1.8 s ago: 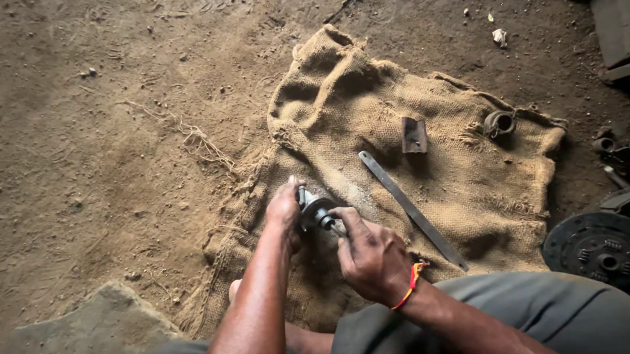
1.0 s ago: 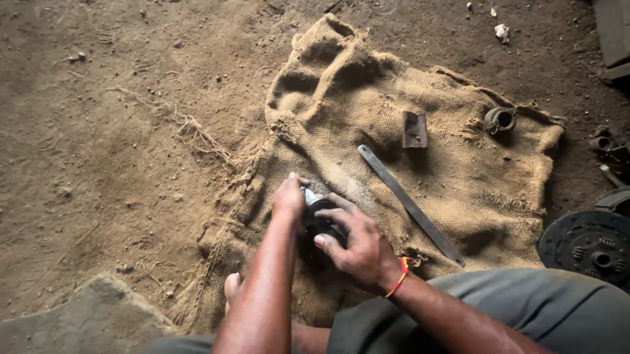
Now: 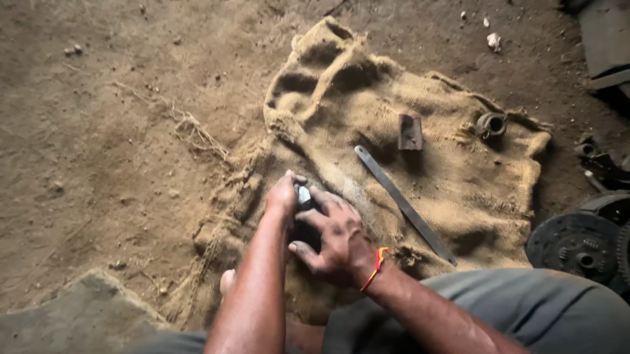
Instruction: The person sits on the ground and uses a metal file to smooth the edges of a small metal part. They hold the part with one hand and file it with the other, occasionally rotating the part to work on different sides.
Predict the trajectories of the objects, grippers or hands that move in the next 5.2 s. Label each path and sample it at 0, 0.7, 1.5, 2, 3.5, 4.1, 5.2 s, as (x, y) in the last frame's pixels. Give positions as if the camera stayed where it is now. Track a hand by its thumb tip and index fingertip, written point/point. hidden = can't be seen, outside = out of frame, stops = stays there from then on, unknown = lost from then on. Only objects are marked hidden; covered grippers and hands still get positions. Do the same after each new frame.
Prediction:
metal cylinder part with flange and pushrod: (306, 206) (308, 207) (308, 204) (307, 202) (319, 212) (338, 184) (308, 189)
left hand: (291, 174)/(306, 183) (291, 173)/(305, 181) (296, 170)/(308, 177) (295, 172)/(309, 179) (288, 167)/(311, 180) (311, 173)/(321, 175) (295, 180)/(290, 178)
right hand: (296, 246)/(302, 216) (298, 253)/(299, 229) (301, 243)/(300, 224) (301, 241)/(305, 225) (332, 260)/(336, 273) (350, 243)/(351, 254) (320, 248)/(326, 249)

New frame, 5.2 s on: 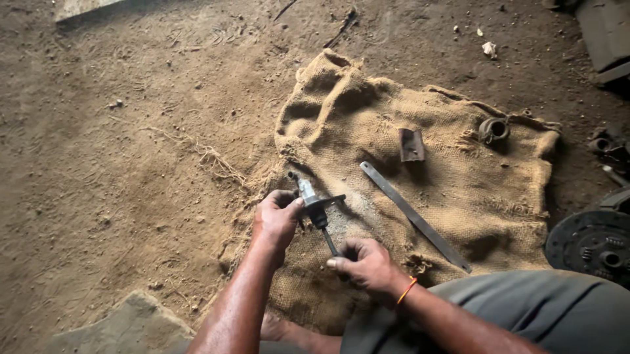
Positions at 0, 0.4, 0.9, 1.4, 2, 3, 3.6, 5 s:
metal cylinder part with flange and pushrod: (315, 206) (306, 201) (313, 200) (311, 202) (298, 201) (300, 198) (295, 198) (301, 197)
left hand: (302, 199)/(298, 197) (291, 196)/(292, 193) (297, 199)/(296, 195) (295, 202)/(298, 193) (287, 196)/(283, 197) (289, 194)/(283, 195) (283, 195)/(279, 195) (290, 193)/(282, 193)
right hand: (330, 261)/(337, 262) (335, 243)/(329, 254) (334, 256)/(341, 253) (333, 258)/(342, 255) (337, 245)/(336, 246) (350, 232)/(342, 245) (345, 229)/(344, 234) (342, 244)/(353, 223)

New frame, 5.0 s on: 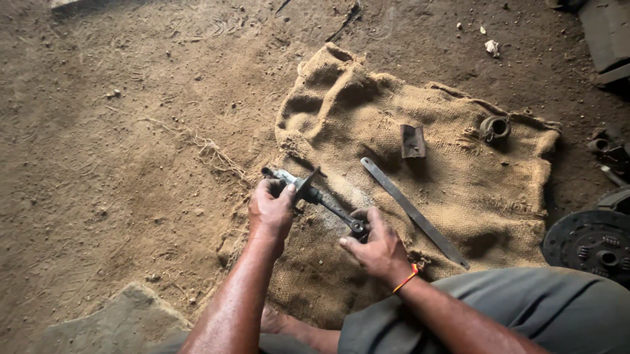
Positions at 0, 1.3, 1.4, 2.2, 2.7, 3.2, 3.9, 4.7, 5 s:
metal cylinder part with flange and pushrod: (304, 190) (330, 175) (329, 172) (323, 180) (333, 167) (321, 171) (318, 176) (320, 174) (325, 170)
left hand: (293, 186)/(285, 185) (279, 155)/(301, 177) (256, 147)/(287, 154) (285, 166)/(292, 184) (232, 150)/(267, 164) (278, 159)/(299, 179) (279, 164)/(292, 182) (271, 160)/(290, 177) (256, 156)/(295, 178)
right hand: (344, 237)/(356, 217) (351, 222)/(345, 228) (352, 218)/(346, 225) (353, 224)/(346, 231) (355, 217)/(350, 225) (355, 219)/(348, 228) (354, 222)/(347, 232) (353, 220)/(346, 232) (354, 218)/(349, 227)

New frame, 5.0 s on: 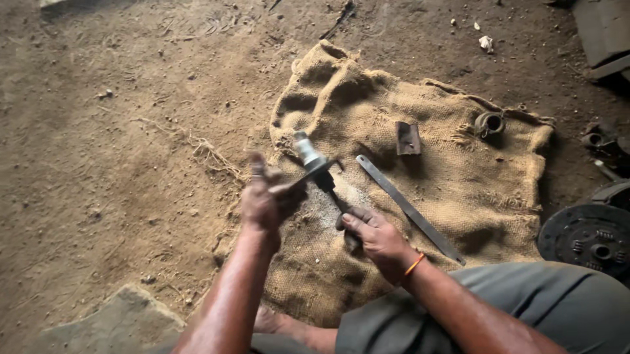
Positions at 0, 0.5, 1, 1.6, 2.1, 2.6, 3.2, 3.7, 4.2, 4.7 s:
metal cylinder part with flange and pushrod: (317, 169) (309, 180) (305, 175) (310, 177) (323, 167) (318, 169) (350, 177) (353, 186) (342, 187) (339, 194)
left hand: (246, 155)/(287, 177) (263, 164)/(289, 179) (240, 165)/(286, 178) (261, 161)/(296, 172) (202, 154)/(258, 156) (338, 193)/(346, 196) (332, 197)/(326, 198) (341, 205)/(331, 196) (333, 200)/(322, 188) (335, 203)/(330, 196)
right hand: (347, 216)/(342, 225) (344, 222)/(338, 237) (346, 221)/(339, 232) (346, 222)/(338, 235) (348, 218)/(343, 227) (341, 219)/(335, 227) (394, 146)/(382, 154) (378, 163)/(376, 155) (367, 171)/(359, 175) (361, 182)/(353, 183)

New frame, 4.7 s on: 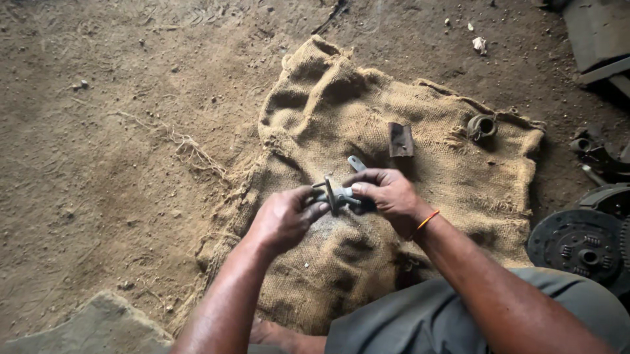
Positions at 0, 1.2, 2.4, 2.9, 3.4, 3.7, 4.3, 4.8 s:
metal cylinder part with flange and pushrod: (331, 197) (329, 194) (323, 190) (322, 186) (325, 190) (320, 192) (312, 195) (314, 196)
left hand: (327, 207)/(322, 199) (327, 208)/(325, 193) (320, 207)/(317, 195) (320, 202)/(315, 186) (319, 202)/(309, 197) (307, 191)/(305, 200) (310, 205)/(300, 200) (317, 215)/(313, 196)
right hand: (354, 185)/(345, 185) (362, 169)/(354, 169) (364, 174)/(356, 164) (364, 164)/(356, 178) (354, 181)/(346, 188) (349, 205)/(338, 195) (346, 184)/(342, 175) (344, 188)/(339, 177)

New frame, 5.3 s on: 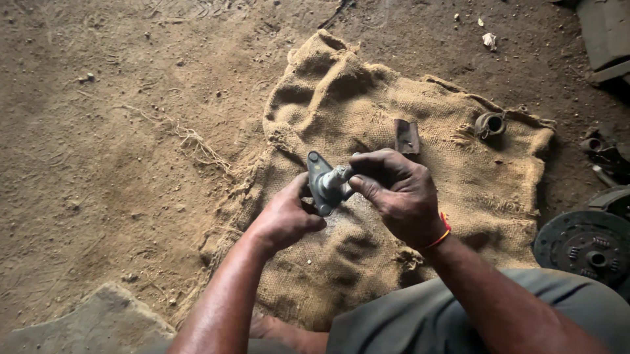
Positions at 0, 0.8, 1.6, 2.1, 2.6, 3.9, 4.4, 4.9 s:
metal cylinder part with flange and pushrod: (324, 185) (291, 173) (283, 185) (284, 196) (313, 207) (320, 210) (312, 207) (312, 204)
long flat metal file blade: (368, 160) (368, 160) (368, 160) (392, 197) (351, 201) (375, 227) (375, 220) (367, 209)
left hand: (324, 225)/(320, 178) (289, 189)/(298, 172) (270, 168)/(283, 180) (263, 172)/(285, 181) (305, 184)/(314, 193) (314, 175)/(325, 199) (303, 173)/(315, 189) (300, 173)/(311, 192)
right hand: (354, 182)/(351, 164) (350, 187)/(342, 174) (355, 185)/(355, 176) (374, 184)/(384, 171) (335, 202)/(324, 188) (335, 215)/(333, 202) (332, 213)/(329, 212) (330, 207)/(329, 208)

